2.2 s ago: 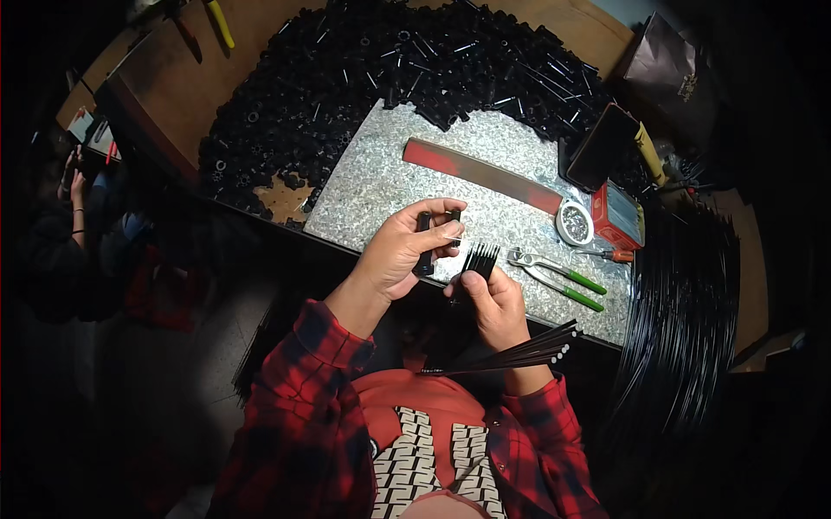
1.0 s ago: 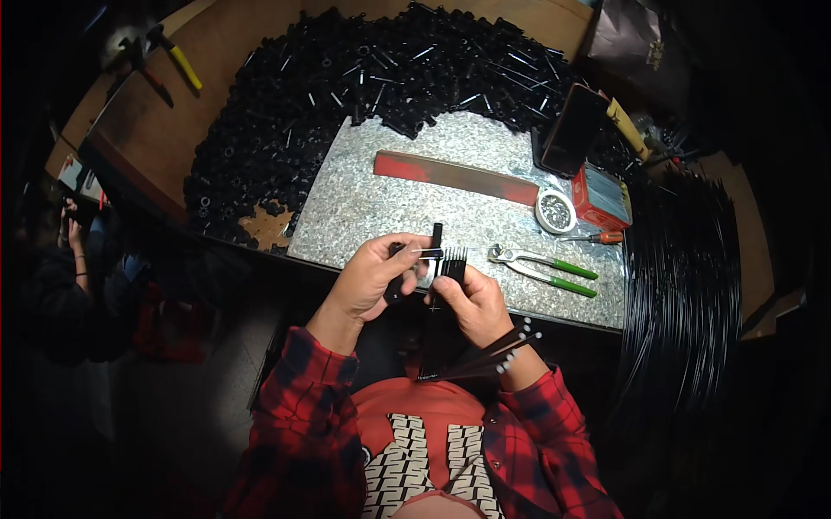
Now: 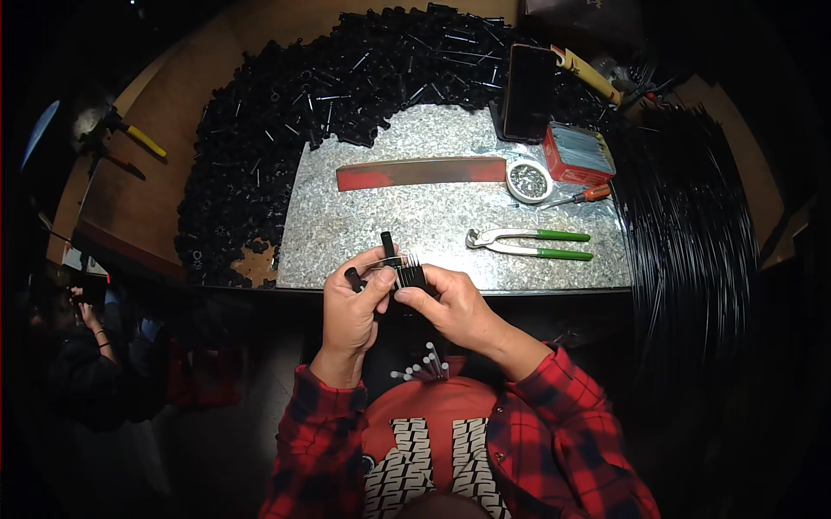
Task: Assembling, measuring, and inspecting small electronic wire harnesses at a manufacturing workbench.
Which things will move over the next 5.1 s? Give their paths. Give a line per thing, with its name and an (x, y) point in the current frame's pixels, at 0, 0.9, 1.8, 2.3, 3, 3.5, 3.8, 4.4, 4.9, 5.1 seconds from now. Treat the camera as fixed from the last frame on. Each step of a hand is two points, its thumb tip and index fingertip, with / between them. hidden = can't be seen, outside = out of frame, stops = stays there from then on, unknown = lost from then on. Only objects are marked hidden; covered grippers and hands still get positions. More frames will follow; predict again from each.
long black plastic umbrella runner: (362, 288) (378, 299) (347, 261) (355, 217) (366, 215) (376, 229) (378, 227) (396, 225) (389, 224) (389, 225)
short black plastic notched hub: (390, 252) (395, 251) (409, 252) (401, 255) (396, 261) (394, 266) (397, 264) hidden hidden hidden
left hand: (393, 269)/(390, 248) (392, 264)/(404, 256) (324, 229)/(350, 219) (338, 189)/(364, 167) (375, 193)/(369, 173) (398, 215)/(383, 186) (381, 218)/(365, 183) (384, 264)/(414, 245) (378, 264)/(414, 247) (379, 264)/(420, 259)
right hand: (401, 295)/(401, 289) (406, 289)/(402, 291) (412, 290)/(409, 296) (408, 293)/(402, 299) (403, 294)/(399, 303) (402, 295)/(400, 303) (404, 292)/(401, 301) (409, 290)/(408, 292) (460, 227)/(461, 231) (396, 220)/(388, 190)

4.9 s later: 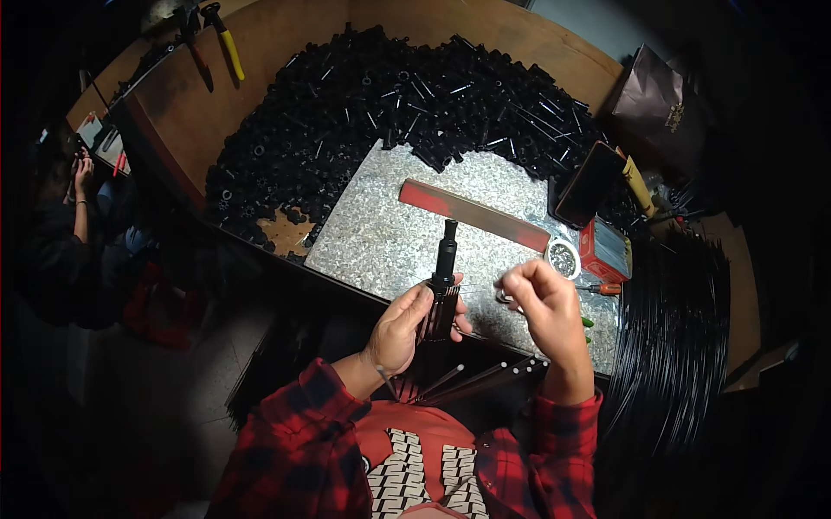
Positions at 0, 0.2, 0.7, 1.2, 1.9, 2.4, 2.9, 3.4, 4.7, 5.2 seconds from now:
bundle of black umbrella ribs: (435, 331) (437, 333) (443, 330) (441, 331) (431, 338) (421, 338) (417, 344) (424, 338) (370, 314) (334, 311)
long black plastic umbrella runner: (447, 253) (453, 255) (459, 258) (455, 259) (443, 263) (425, 256) (417, 253) (424, 264) (368, 231) (332, 256)
left hand: (426, 285)/(458, 281) (428, 286)/(461, 294) (441, 292)/(467, 300) (436, 292)/(464, 307) (424, 289)/(452, 288) (406, 280)/(438, 282) (403, 282)/(431, 274) (417, 296)/(446, 279) (329, 259)/(364, 248) (349, 291)/(343, 279)
right hand: (510, 281)/(506, 284) (468, 255)/(467, 225) (456, 261)/(465, 232) (451, 260)/(462, 228) (444, 307)/(450, 285) (431, 307)/(453, 297) (423, 310)/(420, 321) (434, 313)/(433, 334) (371, 284)/(391, 297) (349, 308)/(369, 313)

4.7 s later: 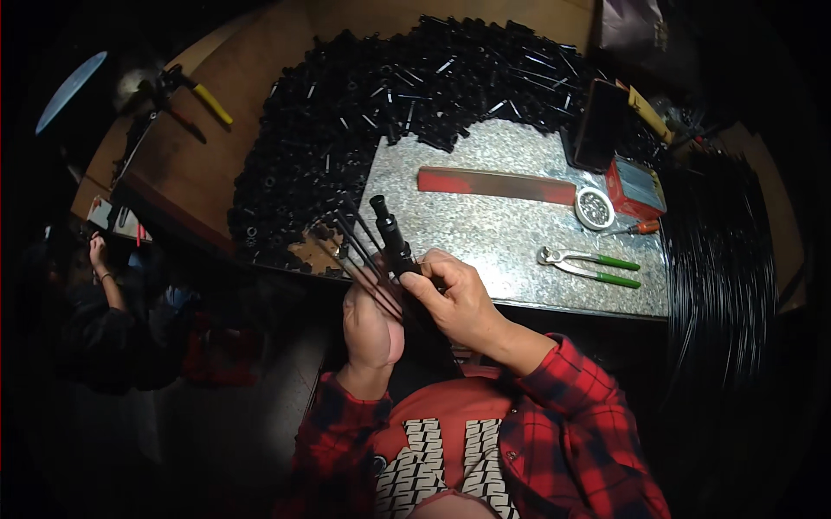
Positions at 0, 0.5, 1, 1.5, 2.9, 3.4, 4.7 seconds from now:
bundle of black umbrella ribs: (413, 309) (377, 314) (407, 333) (387, 310) (413, 339) (412, 331) (417, 331)
long black plastic umbrella runner: (390, 230) (362, 263) (389, 285) (364, 272) (349, 304) (386, 314) (415, 315)
green-handled end-cutting pliers: (586, 265) (586, 265) (586, 265) (586, 265) (590, 268) (539, 300) (500, 364)
left hand: (359, 267)/(391, 246) (386, 292)/(377, 282) (403, 318)/(405, 287) (406, 293)/(381, 276) (401, 308)/(394, 310) (442, 323)/(425, 324) (471, 359)/(451, 328)
right hand: (406, 279)/(429, 288) (391, 308)/(412, 308) (412, 325)/(429, 324) (402, 310)/(420, 314) (582, 276)/(596, 266) (554, 316)/(573, 303) (527, 376)/(529, 363)

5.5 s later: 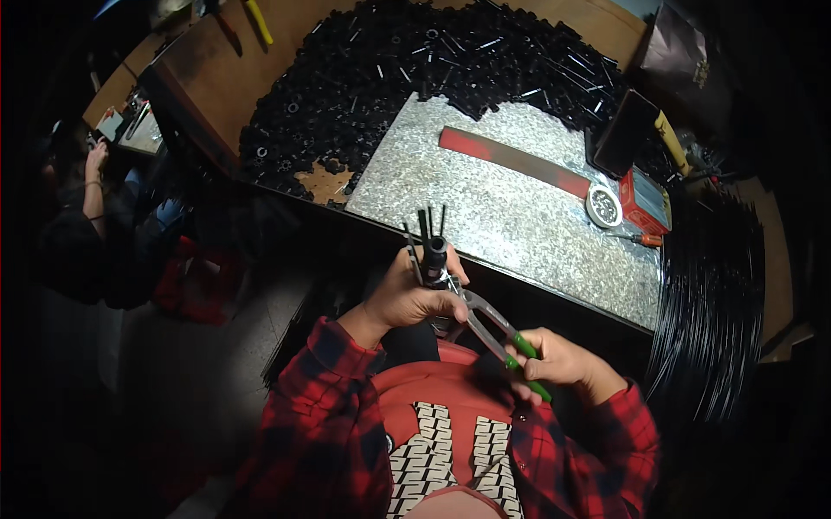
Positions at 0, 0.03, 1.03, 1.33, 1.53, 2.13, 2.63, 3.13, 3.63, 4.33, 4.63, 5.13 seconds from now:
bundle of black umbrella ribs: (428, 270) (426, 267) (419, 259) (445, 272) (453, 278) (423, 259) (421, 255) (399, 254) (413, 295) (432, 285) (424, 258) (438, 266)
long black plastic umbrella runner: (435, 257) (433, 254) (422, 245) (452, 268) (461, 275) (426, 248) (424, 243) (401, 246) (425, 294) (442, 288) (434, 255) (447, 263)
green-handled end-cutting pliers: (496, 331) (496, 326) (504, 306) (521, 313) (523, 315) (534, 279) (527, 276) (490, 294) (502, 353) (510, 354) (511, 319) (516, 338)
left hand: (471, 317)/(460, 284) (471, 314)/(459, 282) (453, 313)/(452, 249) (476, 339)/(465, 271) (486, 338)/(463, 276) (461, 298)/(440, 267) (469, 298)/(444, 264) (459, 281)/(427, 260) (436, 343)/(461, 288) (449, 346)/(473, 297) (452, 324)/(469, 274) (458, 329)/(478, 280)
right hand: (514, 360)/(511, 374) (511, 359)/(510, 357) (529, 333)/(545, 316) (552, 325)/(575, 318) (552, 325)/(577, 320) (564, 290)/(590, 278) (563, 282)/(586, 275) (504, 334)/(526, 314) (518, 400)/(516, 391) (526, 395)/(523, 395) (545, 349)/(551, 342) (547, 377)/(538, 379)

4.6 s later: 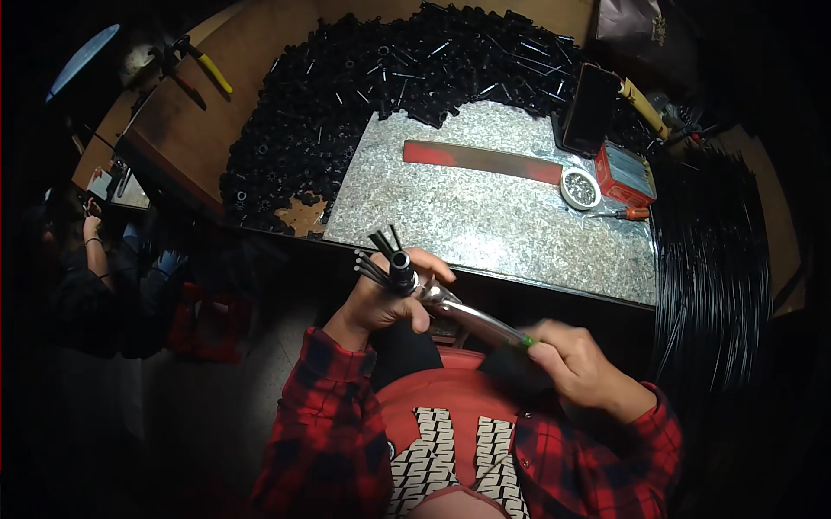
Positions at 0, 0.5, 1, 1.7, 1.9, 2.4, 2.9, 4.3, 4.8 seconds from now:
bundle of black umbrella ribs: (393, 275) (407, 280) (421, 284) (411, 280) (415, 296) (510, 382) (484, 340) (441, 338) (382, 315)
long black plastic umbrella runner: (403, 270) (414, 276) (429, 280) (418, 271) (421, 296) hidden hidden (449, 335) (388, 313)
green-handled end-cutting pliers: (483, 322) (496, 339) (496, 311) (503, 296) (571, 205) (573, 166) (589, 147) (519, 320) (461, 284)
left hand: (429, 334)/(442, 283) (431, 339)/(451, 287) (459, 337)/(449, 291) (446, 323)/(441, 273) (455, 342)/(445, 281) (510, 407)/(510, 346) (497, 369)/(477, 307) (476, 370)/(464, 291) (411, 361)/(437, 286)
right hand: (530, 345)/(536, 338) (537, 373)/(531, 375) (549, 337)/(522, 294) (533, 301)/(542, 296) (586, 232)/(586, 221) (595, 188)/(601, 182) (590, 181)/(592, 182) (468, 333)/(466, 330) (461, 349)/(466, 307)

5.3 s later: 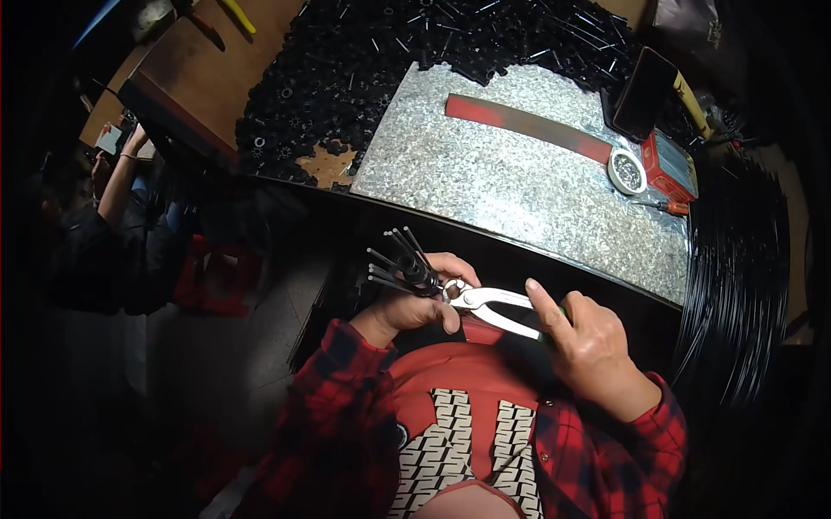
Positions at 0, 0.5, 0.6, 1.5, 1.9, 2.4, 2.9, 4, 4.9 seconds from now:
bundle of black umbrella ribs: (410, 275) (416, 276) (416, 277) (411, 275) (415, 278) (368, 237) (433, 270) (522, 289) (588, 218)
long black plastic umbrella runner: (415, 270) (418, 271) (419, 271) (412, 273) (417, 276) (322, 205) (322, 225) hidden hidden
green-handled end-cutting pliers: (504, 310) (506, 307) (507, 307) (507, 310) (512, 316) (551, 240) (585, 229) stops
left hand: (452, 331)/(478, 283) (468, 336)/(478, 275) (470, 335)/(478, 275) (468, 337)/(469, 267) (482, 319)/(470, 292) (331, 246)/(405, 211) (267, 209)/(327, 196) (562, 245)/(568, 222) (577, 217)/(568, 196)
right hand: (558, 323)/(533, 283) (549, 318)/(535, 278) (552, 317)/(534, 277) (551, 332)/(534, 282) (560, 336)/(536, 296) (564, 283)/(572, 228) (507, 349)/(507, 292) (475, 320)/(506, 314) (547, 247)/(567, 248)

